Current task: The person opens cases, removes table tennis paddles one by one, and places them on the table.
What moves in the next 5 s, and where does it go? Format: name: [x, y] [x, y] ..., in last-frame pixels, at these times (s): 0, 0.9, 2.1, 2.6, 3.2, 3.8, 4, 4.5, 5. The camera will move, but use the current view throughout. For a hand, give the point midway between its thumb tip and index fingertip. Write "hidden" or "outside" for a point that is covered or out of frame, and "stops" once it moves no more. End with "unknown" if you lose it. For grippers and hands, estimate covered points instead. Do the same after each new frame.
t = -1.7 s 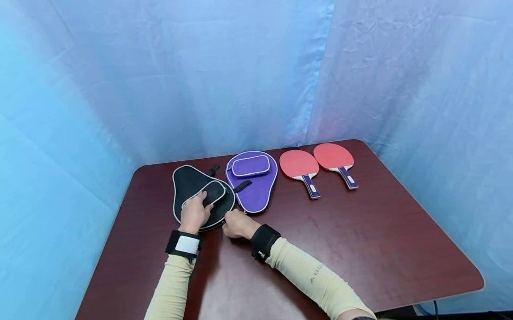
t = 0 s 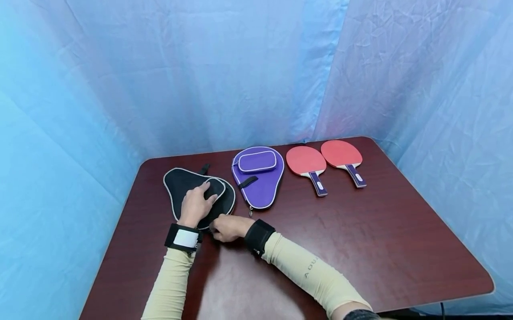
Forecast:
left hand: [214, 188] [224, 192] [221, 190] [220, 186] [216, 189] [206, 201] stops
right hand: [219, 236] [240, 218] [222, 234] [237, 224] [241, 202] [239, 206] [236, 211] [212, 239] [210, 241]

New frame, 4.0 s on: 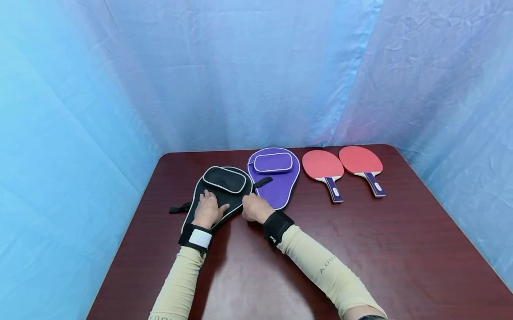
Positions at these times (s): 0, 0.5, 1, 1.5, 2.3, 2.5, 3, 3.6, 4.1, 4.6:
right hand: [248, 210] [224, 236] [221, 238] [233, 230] [260, 211] [260, 212] [260, 226] [239, 241] [239, 238] [253, 213]

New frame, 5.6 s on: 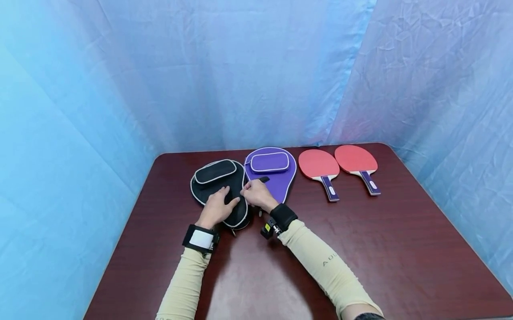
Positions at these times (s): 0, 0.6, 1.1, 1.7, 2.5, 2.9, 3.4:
black paddle case with white trim: [220, 191] [217, 186] [212, 192] [202, 200] stops
black paddle with purple handle: hidden hidden [225, 182] [225, 182] [225, 183] [225, 182] [238, 180]
left hand: [235, 191] [221, 178] [204, 180] [178, 197] stops
right hand: [245, 194] [230, 191] [210, 205] [218, 205] [234, 205] [234, 197] [252, 198]

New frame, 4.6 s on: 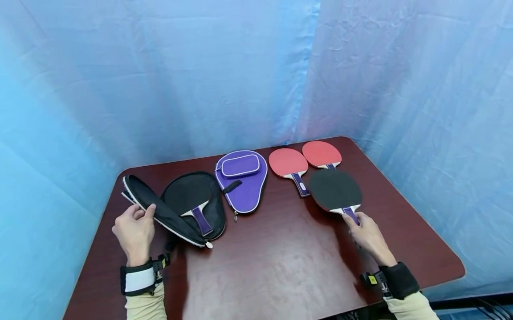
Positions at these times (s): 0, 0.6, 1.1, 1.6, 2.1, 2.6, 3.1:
black paddle with purple handle: [338, 196] [338, 203] stops
right hand: [347, 219] [347, 227] [349, 231] [348, 231] [349, 226] [326, 208] [239, 204]

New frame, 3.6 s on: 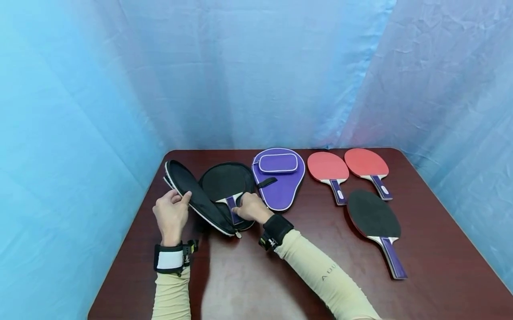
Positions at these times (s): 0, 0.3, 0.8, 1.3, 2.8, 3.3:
black paddle with purple handle: [225, 188] [225, 187] [225, 187] [225, 184] [234, 183] [255, 181]
right hand: [239, 212] [234, 213] [234, 212] [229, 204] [243, 203] [265, 205]

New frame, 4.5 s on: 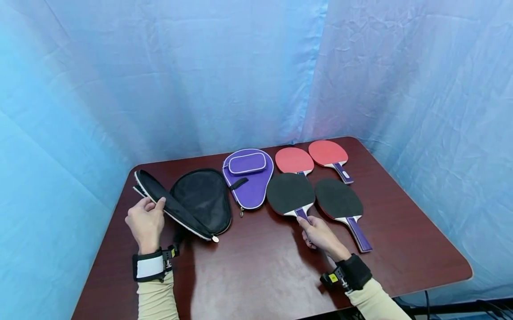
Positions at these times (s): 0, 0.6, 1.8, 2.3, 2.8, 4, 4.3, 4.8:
black paddle case with white trim: [187, 204] [186, 204] [186, 203] [186, 204] [186, 204] [191, 199] [193, 198] [193, 195]
left hand: [162, 197] [161, 197] [161, 197] [160, 198] [160, 198] [168, 191] [171, 188] [174, 187]
right hand: [301, 223] [298, 229] [300, 232] [299, 233] [300, 233] [206, 212] [190, 219] [203, 206]

